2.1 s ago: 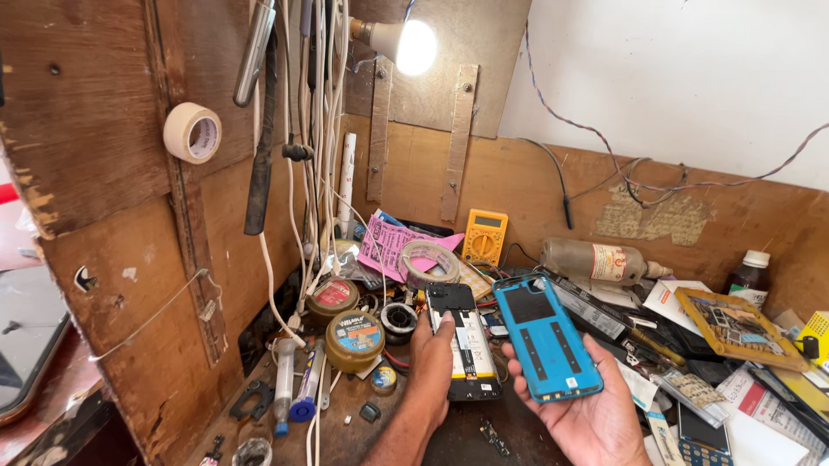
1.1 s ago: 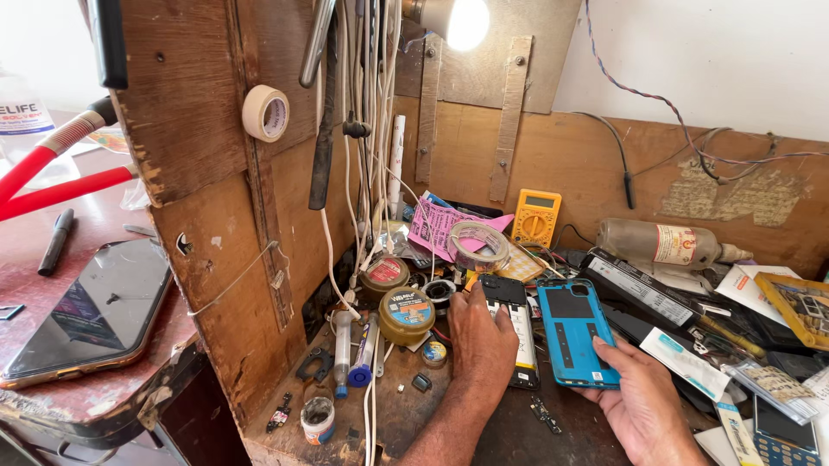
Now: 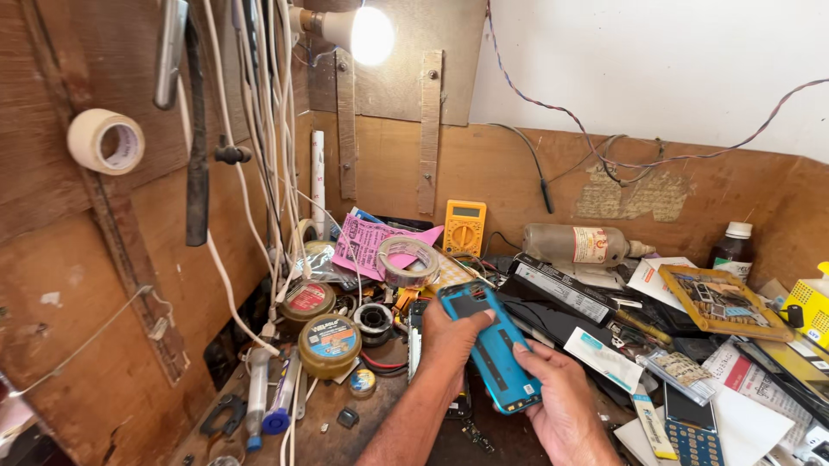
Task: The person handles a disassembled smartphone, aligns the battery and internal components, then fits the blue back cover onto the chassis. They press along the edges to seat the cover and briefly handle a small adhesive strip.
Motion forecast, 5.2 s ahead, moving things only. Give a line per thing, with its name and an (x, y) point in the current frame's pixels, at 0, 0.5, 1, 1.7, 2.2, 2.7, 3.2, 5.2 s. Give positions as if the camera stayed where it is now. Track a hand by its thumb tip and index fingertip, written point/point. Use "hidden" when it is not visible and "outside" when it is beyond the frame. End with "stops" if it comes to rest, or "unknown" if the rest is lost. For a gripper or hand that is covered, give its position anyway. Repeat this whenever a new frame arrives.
blue phone back cover: (491, 346) (483, 351) (481, 353) (473, 352) (470, 351) (481, 348) (479, 345) (466, 358)
left hand: (491, 314)/(476, 294) (492, 316)/(483, 303) (491, 316)/(481, 307) (486, 309)/(474, 298) (478, 312)/(466, 301) (460, 303)/(428, 281) (448, 341)/(434, 315) (239, 296)/(225, 225)
right hand: (518, 345)/(502, 341) (516, 350)/(504, 344) (516, 352)/(503, 346) (515, 345)/(499, 344) (507, 347)/(493, 357) (519, 343)/(512, 352) (512, 341)/(517, 336) unknown

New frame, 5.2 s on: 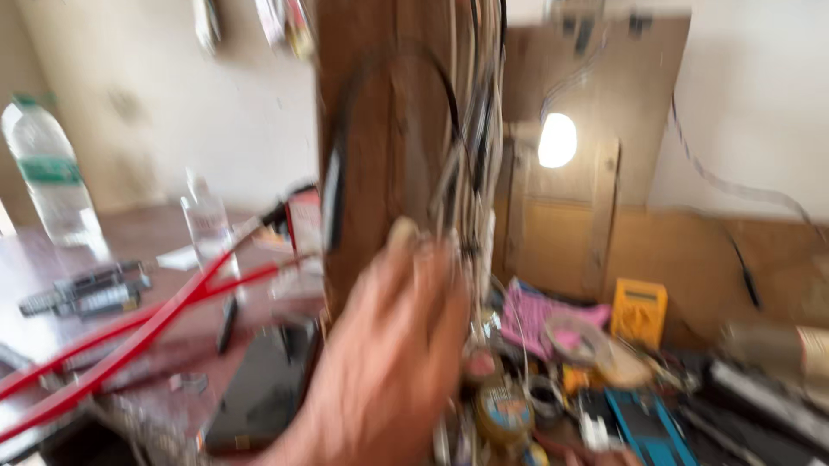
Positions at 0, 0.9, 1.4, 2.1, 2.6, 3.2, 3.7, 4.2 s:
small cream tape roll: (404, 236) (577, 369) (643, 419) (687, 440) (669, 438) (680, 445) (683, 447) (683, 451)
left hand: (443, 351)/(443, 293) (411, 329)/(444, 300) (634, 413)/(639, 412) (664, 425)/(682, 418) (638, 419)/(670, 420) (668, 446)/(672, 443) (666, 446)/(674, 442) (676, 457)/(681, 449)

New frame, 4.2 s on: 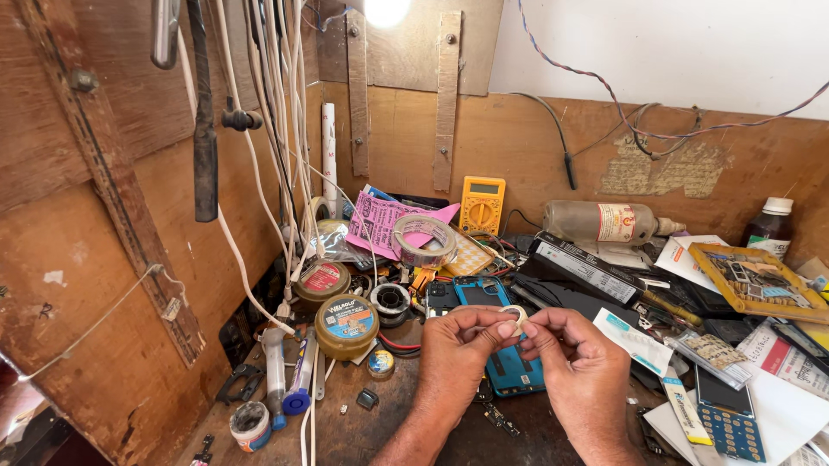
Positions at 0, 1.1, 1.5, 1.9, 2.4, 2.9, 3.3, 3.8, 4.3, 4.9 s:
left hand: (509, 324)/(513, 316) (502, 331)/(489, 275) (510, 328)/(509, 307) (515, 331)/(511, 304) (503, 325)/(505, 308) (499, 326)/(502, 310) stops
right hand: (531, 326)/(529, 322) (524, 330)/(520, 308) (538, 323)/(526, 306) (545, 320)/(528, 309) (539, 325)/(522, 311) (533, 330)/(524, 320) (534, 331)/(525, 323) (533, 330)/(519, 321) (536, 332)/(523, 327) (536, 327)/(521, 318)

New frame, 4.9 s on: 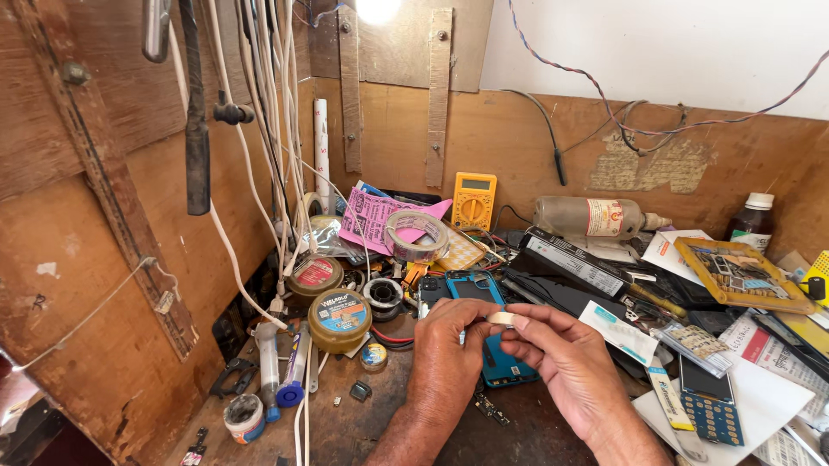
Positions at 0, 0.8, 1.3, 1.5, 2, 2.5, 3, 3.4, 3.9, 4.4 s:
left hand: (488, 321)/(493, 309) (497, 328)/(492, 312) (498, 326)/(490, 318) (500, 326)/(493, 321) (500, 336)/(497, 328) (507, 344)/(500, 336) (514, 339)/(496, 344) (512, 336)/(486, 341) (514, 346)/(492, 345) (503, 349)/(492, 342)
right hand: (526, 321)/(512, 312) (531, 314)/(519, 304) (520, 321)/(517, 311) (516, 323)/(515, 312) (516, 323)/(517, 324) (520, 323)/(520, 328) (531, 315)/(531, 319) (521, 321)/(512, 303) (516, 332)/(516, 323) (515, 339)/(519, 329)

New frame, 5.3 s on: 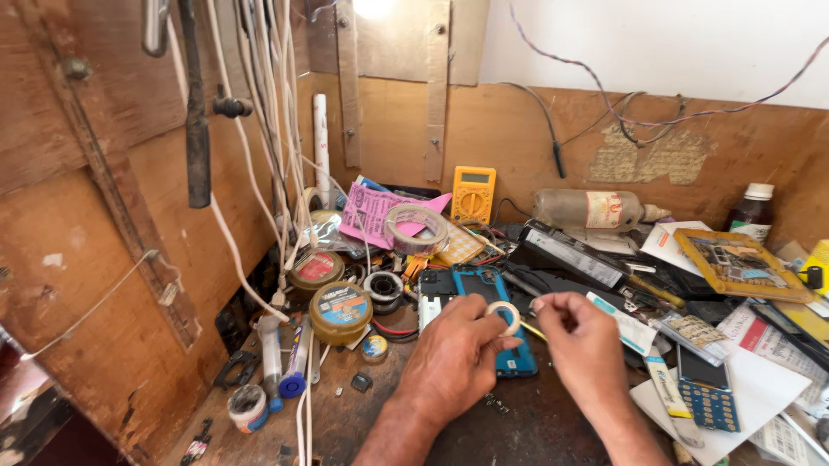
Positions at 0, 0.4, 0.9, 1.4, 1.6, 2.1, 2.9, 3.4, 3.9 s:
small cream tape roll: (503, 318) (420, 284) (412, 299) (404, 315) stops
small adhesive strip: (534, 306) (527, 299) (527, 301) (524, 298) (522, 298) (513, 299) (547, 319) (544, 302) (545, 299)
left hand: (500, 339)/(493, 334) (431, 296)/(422, 293) (465, 298)/(451, 266) (509, 301)/(483, 272) (508, 301)/(479, 271) (506, 301)/(476, 281) (511, 325)/(494, 276) (482, 304)/(461, 266) (480, 300)/(460, 264)
right hand: (535, 309)/(533, 308) (542, 304)/(530, 303) (555, 299)/(528, 309) (561, 296)/(526, 306) (558, 297)/(524, 307) (540, 308)/(525, 296) (526, 320)/(532, 315) (536, 318)/(549, 305) (533, 328)/(551, 301)

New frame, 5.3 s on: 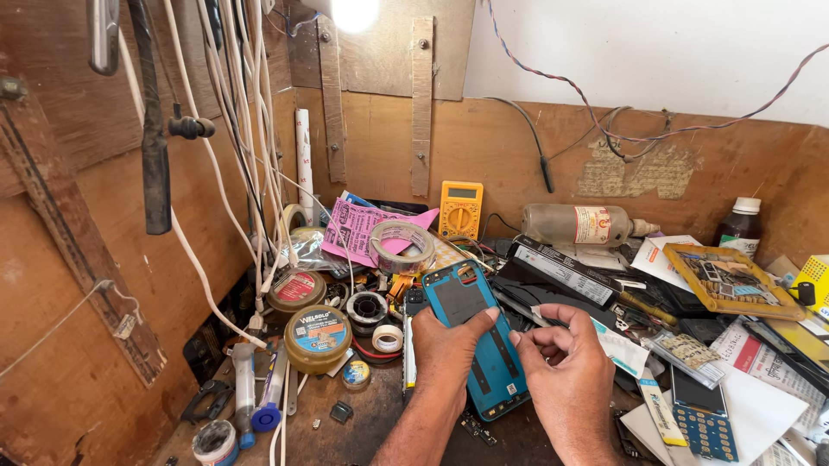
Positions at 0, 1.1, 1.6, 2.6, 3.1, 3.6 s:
small adhesive strip: (538, 315) (535, 315) (536, 314) (535, 312) (523, 318) (513, 322)
right hand: (516, 335)/(544, 316) (513, 337)/(540, 314) (514, 337)/(540, 314) (515, 334)/(538, 314) (535, 321)/(528, 321) (523, 323)/(511, 328)

